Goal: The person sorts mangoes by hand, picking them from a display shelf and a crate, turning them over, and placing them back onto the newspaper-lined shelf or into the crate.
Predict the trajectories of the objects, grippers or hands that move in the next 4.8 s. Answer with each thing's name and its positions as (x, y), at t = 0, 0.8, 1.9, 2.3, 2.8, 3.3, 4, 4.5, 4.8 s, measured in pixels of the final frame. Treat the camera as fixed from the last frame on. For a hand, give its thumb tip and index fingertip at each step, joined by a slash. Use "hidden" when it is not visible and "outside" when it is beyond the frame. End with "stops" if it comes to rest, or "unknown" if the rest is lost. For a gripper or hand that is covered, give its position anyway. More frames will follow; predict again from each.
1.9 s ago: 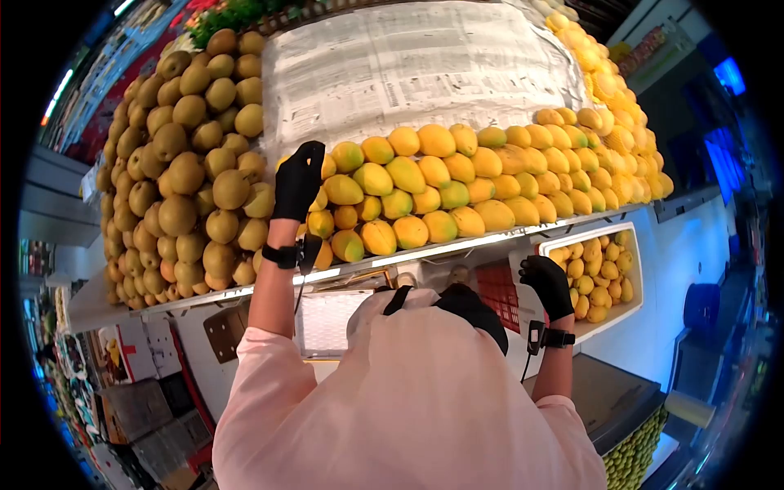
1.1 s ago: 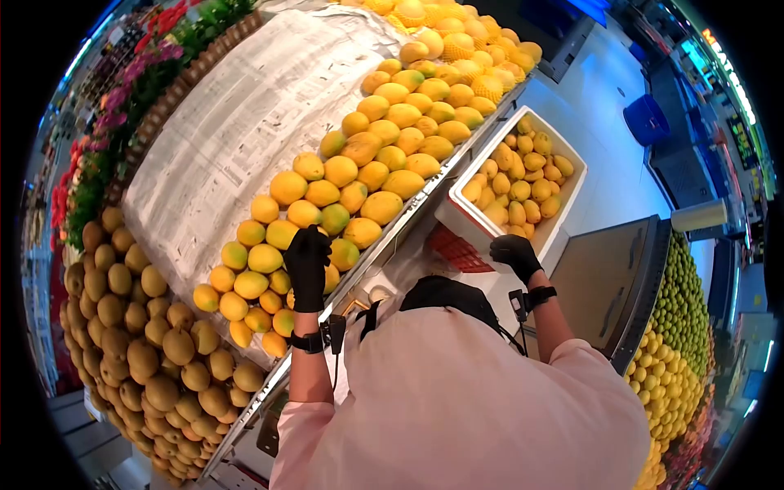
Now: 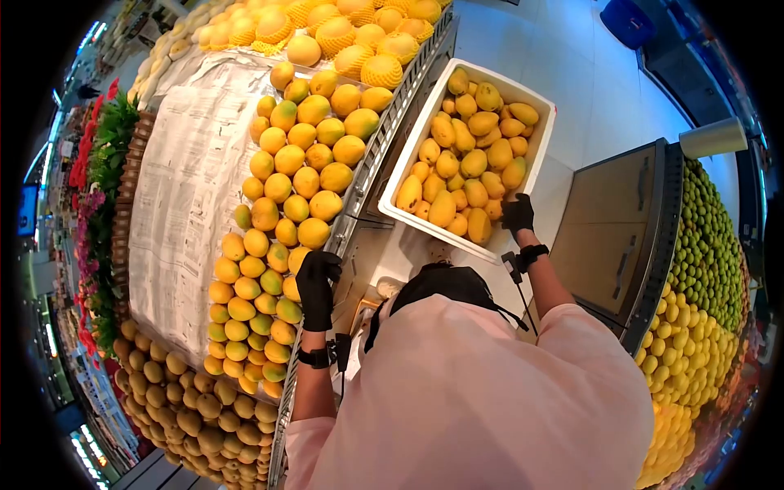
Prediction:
yellow mango with green patch: (513, 173) (512, 171) (484, 166) (463, 176) (460, 172) (441, 168) (444, 174) (449, 197) (441, 201)
left hand: (318, 256)/(334, 262) (333, 268)/(350, 274) (342, 256)/(355, 261) (430, 226)/(425, 206) (468, 185)/(448, 163) (471, 194)/(461, 176) (455, 194)/(425, 166) (447, 219)/(428, 186) (440, 222)/(417, 186)
right hand: (500, 201)/(508, 196) (506, 169)/(513, 166) (487, 162)/(487, 163) (472, 185)/(461, 161) (481, 166)/(467, 166) (498, 170)/(485, 166) (462, 186)/(450, 177) (461, 209)/(448, 179) (459, 214)/(439, 184)

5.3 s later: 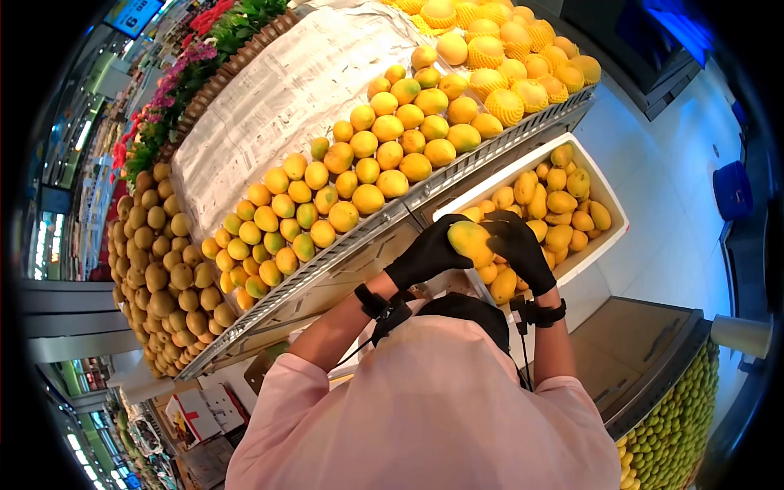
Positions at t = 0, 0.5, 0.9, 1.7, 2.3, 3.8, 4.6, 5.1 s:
yellow mango with green patch: (470, 243) (434, 186) (356, 89) (360, 87) (361, 95) stops
left hand: (474, 263)/(470, 223) (442, 198)/(437, 171) (367, 100)/(357, 80) (361, 101)/(363, 82) (358, 98)/(361, 82) (404, 212)/(413, 223) (409, 266)/(411, 261) (390, 260)/(393, 257)
right hand: (488, 244)/(488, 218) (488, 218)/(487, 203) (507, 223)/(507, 215) (494, 222)/(492, 217) (499, 230)/(497, 227) (522, 262)/(521, 261) (556, 212)/(553, 212) (561, 191)/(559, 193)

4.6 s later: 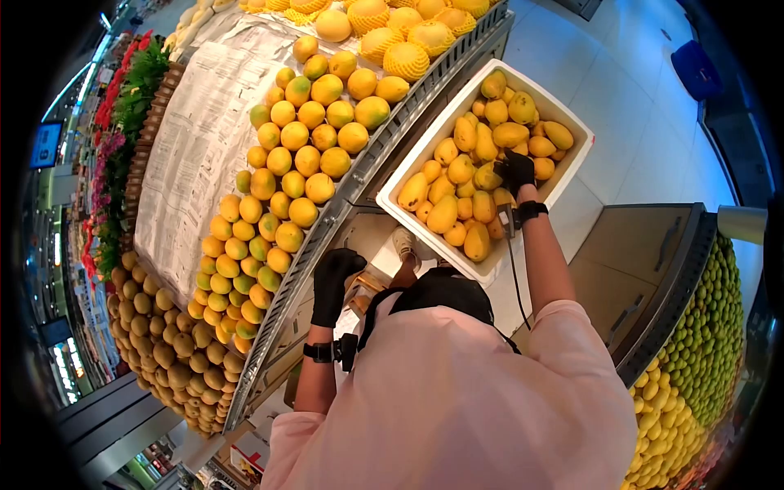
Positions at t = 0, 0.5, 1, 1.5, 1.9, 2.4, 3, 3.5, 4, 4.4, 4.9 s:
yellow mango with dark spots: (510, 135) (513, 132) (508, 135) (470, 161) (435, 177) (396, 187) (374, 208) (312, 211) (219, 179) (219, 143) (241, 133)
left hand: (358, 268)/(359, 262) (338, 269)/(342, 263) (336, 272)/(339, 265) (350, 238)/(356, 234) (423, 210)/(412, 180) (381, 199)/(395, 182) (402, 247)/(395, 212) (315, 228)/(309, 193) (235, 187)/(210, 166) (232, 150)/(216, 133) (247, 145)/(240, 125)
right hand: (505, 148)/(502, 149) (505, 123)/(505, 126) (508, 129)/(503, 129) (479, 177)/(475, 152) (433, 202)/(446, 167) (437, 225)/(428, 187) (442, 222)/(430, 206) (430, 216)/(421, 202) (420, 213)/(412, 199) (415, 206)/(412, 198) (410, 202)/(406, 195)

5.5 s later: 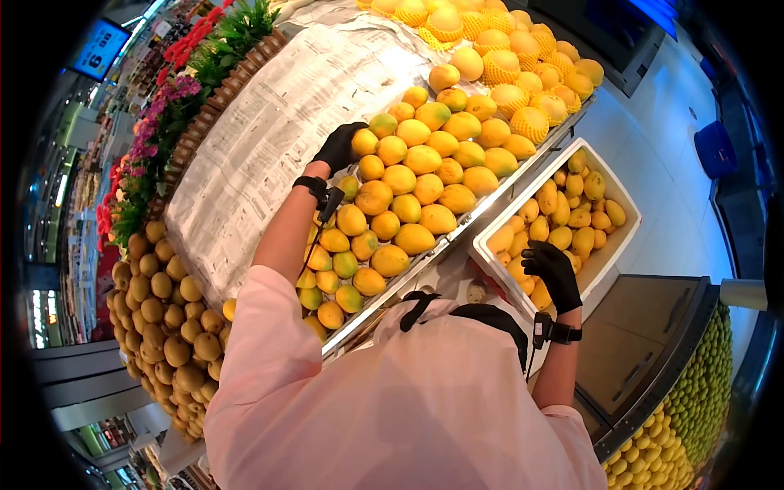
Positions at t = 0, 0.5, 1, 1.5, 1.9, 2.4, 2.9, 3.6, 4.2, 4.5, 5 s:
large yellow mango: (518, 267) (518, 267) (518, 267) (518, 267) (518, 267) (518, 267) (517, 269) (542, 260) (554, 250) (554, 273) (556, 279)
left hand: (365, 150)/(369, 128) (343, 148)/(347, 123) (388, 196)/(385, 182) (459, 266)/(457, 258) (451, 282)/(454, 280) (446, 293)/(451, 293) (436, 302)/(439, 300) (447, 295)/(450, 292) (416, 300)/(420, 296) (390, 308)/(396, 304) (379, 314)/(386, 309)
right hand: (538, 252)/(530, 247) (556, 264)/(550, 257) (578, 271)/(572, 264) (589, 273)/(583, 267) (601, 261)/(594, 262) (544, 262)/(546, 270) (515, 262)/(518, 267) (548, 261)/(543, 258) (546, 273)/(552, 251) (542, 292)/(554, 269) (543, 300)/(559, 275)

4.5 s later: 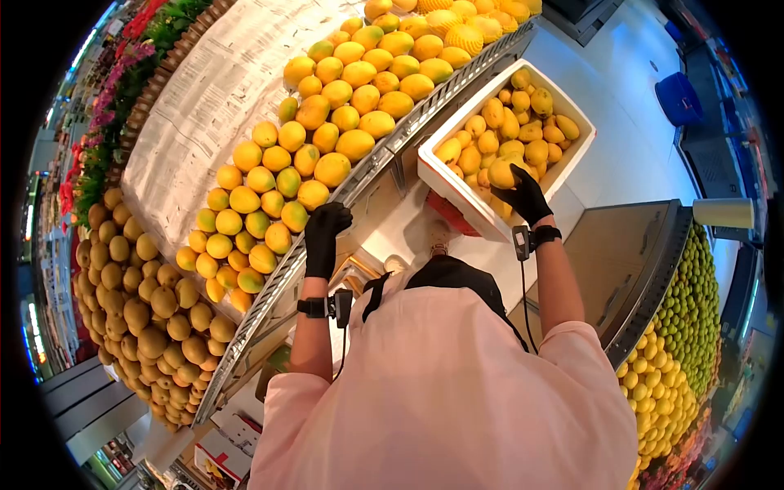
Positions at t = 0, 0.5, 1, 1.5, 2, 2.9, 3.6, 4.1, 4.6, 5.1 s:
large yellow mango: (507, 173) (509, 179) (507, 177) (508, 181) (509, 185) (517, 186) (507, 123) (501, 103) (486, 86) (485, 88)
left hand: (333, 209)/(340, 206) (322, 217)/(330, 214) (349, 269)/(351, 262) (347, 284)/(351, 276) (347, 289)/(347, 275) (288, 281)/(304, 272) (457, 142)/(456, 124) (499, 110)/(489, 97) (499, 101)/(476, 75) (507, 124)/(495, 82)
right hand: (497, 191)/(507, 167) (500, 198)/(512, 173) (502, 191)/(507, 166) (497, 193)/(504, 174) (503, 199)/(505, 177) (516, 195)/(516, 181) (520, 127)/(507, 114) (520, 118)/(508, 104) (516, 102)/(507, 93) (513, 103)/(498, 88)

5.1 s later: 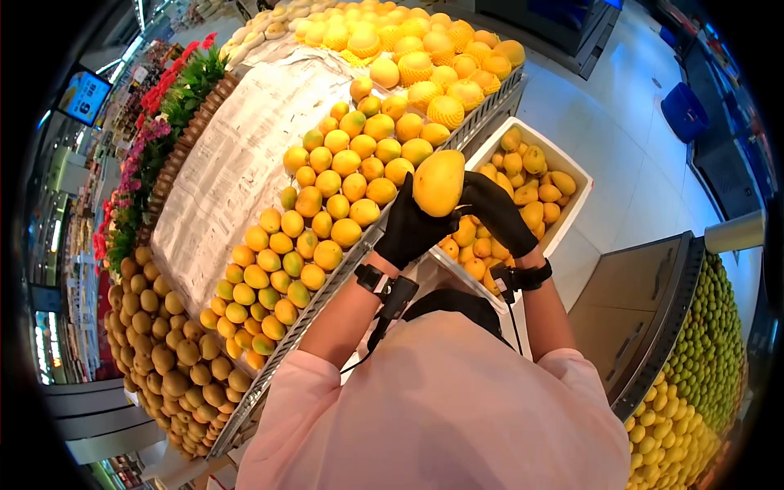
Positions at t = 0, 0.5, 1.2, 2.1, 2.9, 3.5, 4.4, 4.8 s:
large yellow mango: (439, 183) (470, 191) (445, 194) (263, 186) (283, 171) stops
left hand: (460, 218)/(445, 176) (436, 175)/(460, 198) (460, 216)/(441, 175) (278, 194)/(252, 179) (284, 189)/(280, 166) (272, 182)/(273, 164) (315, 207)/(312, 198) (347, 235)/(342, 223)
right hand: (466, 193)/(456, 176) (480, 200)/(474, 176) (464, 205)/(457, 183) (458, 231)/(455, 230) (472, 252)/(470, 248) (482, 261)/(479, 255) (503, 252)/(507, 244) (512, 242)/(515, 235)

